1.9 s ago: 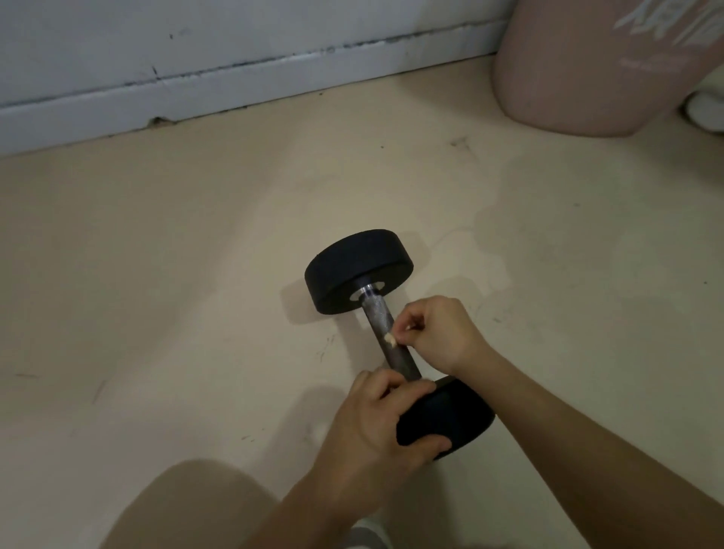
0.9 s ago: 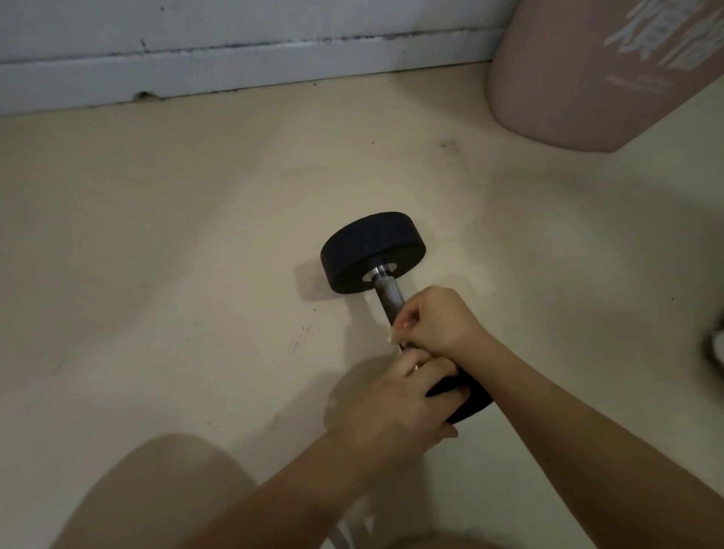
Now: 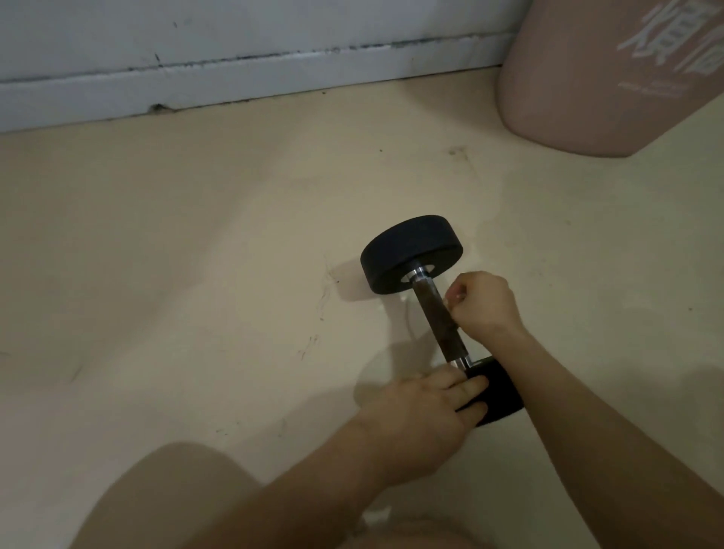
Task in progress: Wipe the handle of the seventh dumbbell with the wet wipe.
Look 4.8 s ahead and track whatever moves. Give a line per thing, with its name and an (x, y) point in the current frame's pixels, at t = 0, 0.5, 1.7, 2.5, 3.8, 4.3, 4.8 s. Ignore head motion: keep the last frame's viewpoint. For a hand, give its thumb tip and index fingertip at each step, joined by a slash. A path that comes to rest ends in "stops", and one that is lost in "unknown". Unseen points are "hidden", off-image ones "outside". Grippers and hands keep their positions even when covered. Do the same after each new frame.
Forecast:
crumpled yellowish wet wipe: (447, 303) (350, 263) outside outside outside outside outside
black dumbbell with dark handle: (441, 319) (427, 330) stops
left hand: (455, 414)/(485, 388) (331, 264)/(324, 258) outside outside outside outside outside
right hand: (457, 302)/(450, 304) (357, 253)/(348, 250) outside outside outside outside outside

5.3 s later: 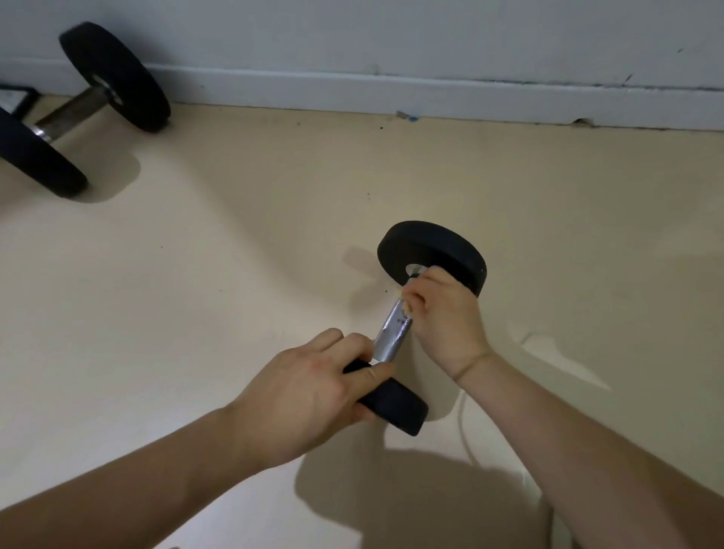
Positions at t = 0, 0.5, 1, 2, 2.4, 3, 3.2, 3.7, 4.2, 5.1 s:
crumpled yellowish wet wipe: (404, 302) (390, 326) (403, 333) (423, 325) (420, 350) (463, 349) (480, 361) (525, 382) (571, 385) (626, 400)
small black dumbbell with shiny chrome handle: (396, 327) (393, 327) (409, 331) (427, 345) (441, 349) (473, 366) (494, 380) (559, 413) (622, 441) (685, 476)
left hand: (371, 411)/(385, 370) (372, 404)/(379, 364) (400, 421)/(409, 392) (408, 429)/(431, 408) (435, 438)/(461, 432) (456, 458)/(486, 456) (466, 468)/(504, 458) (529, 526)/(568, 483) (653, 548)/(550, 431) outside
right hand: (413, 302)/(405, 308) (400, 322)/(390, 325) (414, 343)/(409, 339) (442, 344)/(425, 336) (442, 357)/(426, 350) (483, 360)/(479, 365) (507, 372)/(494, 366) (547, 410)/(530, 399) (591, 400)/(567, 391) (645, 423)/(629, 412)

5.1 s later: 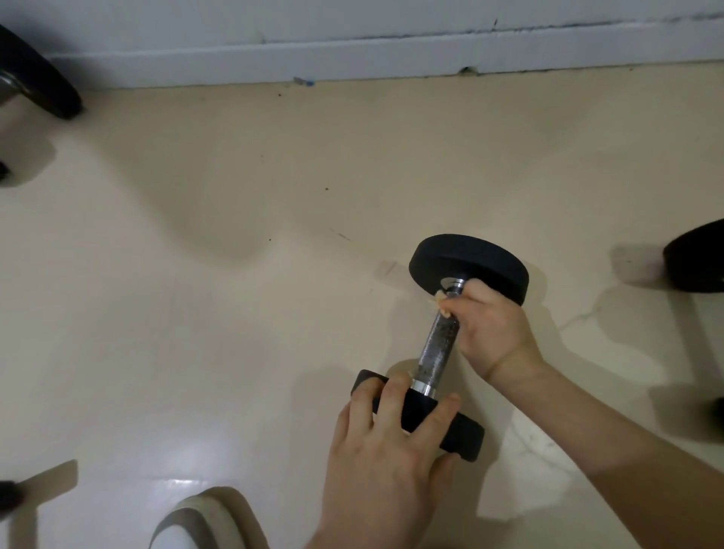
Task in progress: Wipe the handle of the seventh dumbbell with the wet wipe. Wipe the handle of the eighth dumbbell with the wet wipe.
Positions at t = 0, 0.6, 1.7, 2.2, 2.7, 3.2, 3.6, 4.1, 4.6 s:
crumpled yellowish wet wipe: (442, 302) (452, 308) (513, 358) (459, 287) (86, 32) outside outside (4, 79) (28, 131)
small black dumbbell with shiny chrome handle: (439, 343) (455, 350) (541, 384) (563, 393) (563, 393) hidden hidden hidden hidden
large black dumbbell with dark handle: (17, 85) (17, 85) (17, 85) (17, 85) (17, 85) (17, 85) (17, 85) outside outside
left hand: (454, 465)/(453, 405) (451, 451)/(454, 395) (545, 499)/(563, 460) (461, 306)/(443, 310) (82, 28)/(84, 38) outside outside/(3, 49) outside outside
right hand: (457, 320)/(444, 312) (464, 348)/(455, 333) (536, 387)/(518, 373) (466, 285)/(459, 279) (102, 20)/(84, 17) outside outside (4, 73)/outside (26, 123)/(15, 116)

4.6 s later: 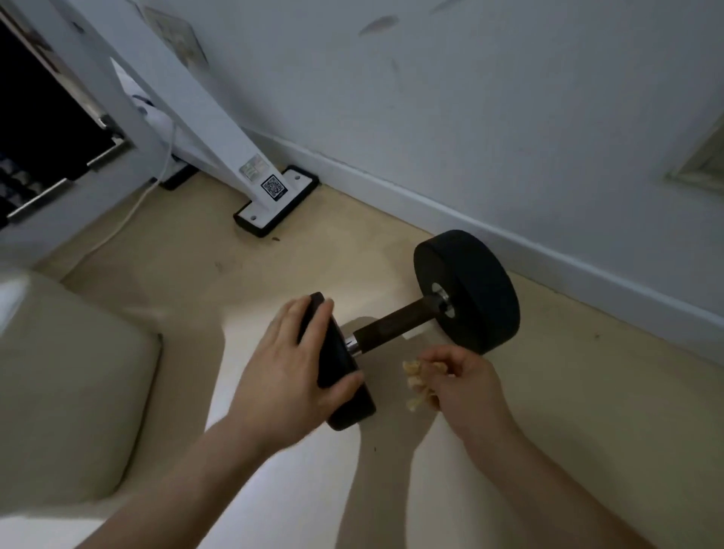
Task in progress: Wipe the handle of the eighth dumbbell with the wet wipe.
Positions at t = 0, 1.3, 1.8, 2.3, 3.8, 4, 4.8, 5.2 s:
crumpled yellowish wet wipe: (419, 383) outside outside outside outside outside outside outside
large black dumbbell with dark handle: (393, 325) outside outside outside outside outside outside outside
left hand: (362, 370)/(329, 297) outside outside outside outside outside outside outside
right hand: (418, 363)/(414, 354) outside outside outside outside outside outside outside

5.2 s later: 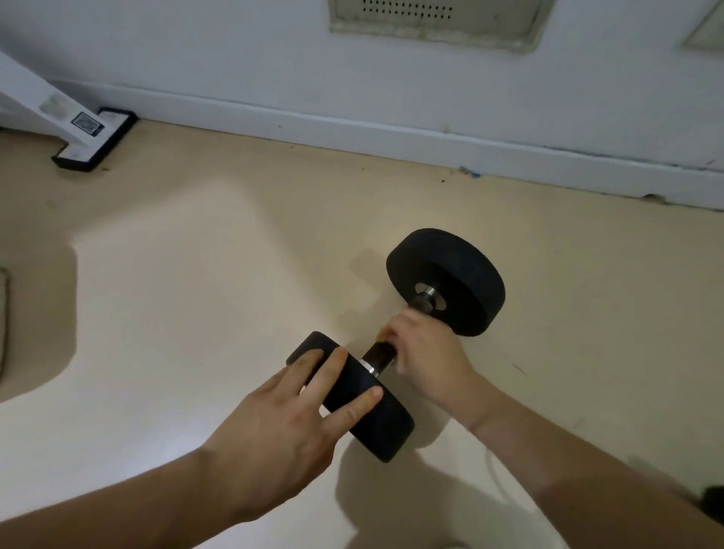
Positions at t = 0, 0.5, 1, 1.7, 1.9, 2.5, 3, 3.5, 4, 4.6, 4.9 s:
crumpled yellowish wet wipe: (384, 335) (393, 354) (419, 324) (438, 385) (460, 366) (467, 411) (513, 393) (535, 420) (534, 466) (576, 478) (594, 480)
large black dumbbell with dark handle: (396, 337) (406, 345) (414, 357) (463, 389) (468, 399) (497, 419) (512, 433) (547, 463) (575, 482) (613, 510) (622, 519)
left hand: (326, 434)/(368, 384) (375, 472)/(405, 427) (392, 418)/(395, 367) (448, 482)/(435, 419) (478, 512)/(463, 439) (508, 533)/(444, 425) outside/(488, 490) outside outside outside outside
right hand: (394, 335)/(386, 326) (408, 363)/(397, 356) (424, 341)/(413, 334) (451, 410)/(439, 395) (468, 385)/(455, 375) (478, 424)/(465, 414) (526, 401)/(510, 398) (546, 437)/(531, 430) (550, 466)/(537, 461) (575, 485)/(568, 461) (606, 490)/(592, 475)

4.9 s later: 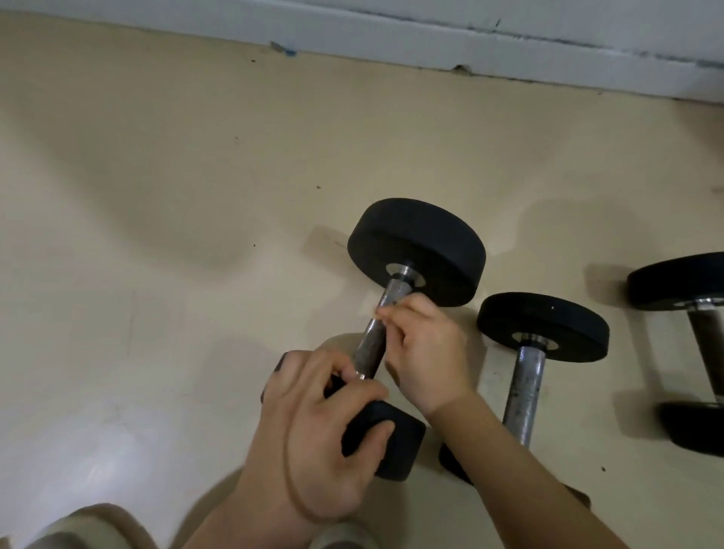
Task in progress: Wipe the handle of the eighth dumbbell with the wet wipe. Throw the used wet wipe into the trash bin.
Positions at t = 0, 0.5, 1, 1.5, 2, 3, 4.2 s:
crumpled yellowish wet wipe: (379, 314) (398, 301) (388, 353) (403, 332) hidden hidden hidden
large black dumbbell with dark handle: (379, 331) (391, 341) (404, 341) (416, 337) (416, 337) (416, 337) hidden
left hand: (387, 426)/(385, 388) (375, 420)/(382, 373) (386, 452)/(372, 383) (385, 380)/(379, 354) unknown
right hand: (387, 318)/(378, 310) (411, 317)/(396, 311) (404, 364)/(391, 356) (407, 335)/(398, 330) unknown

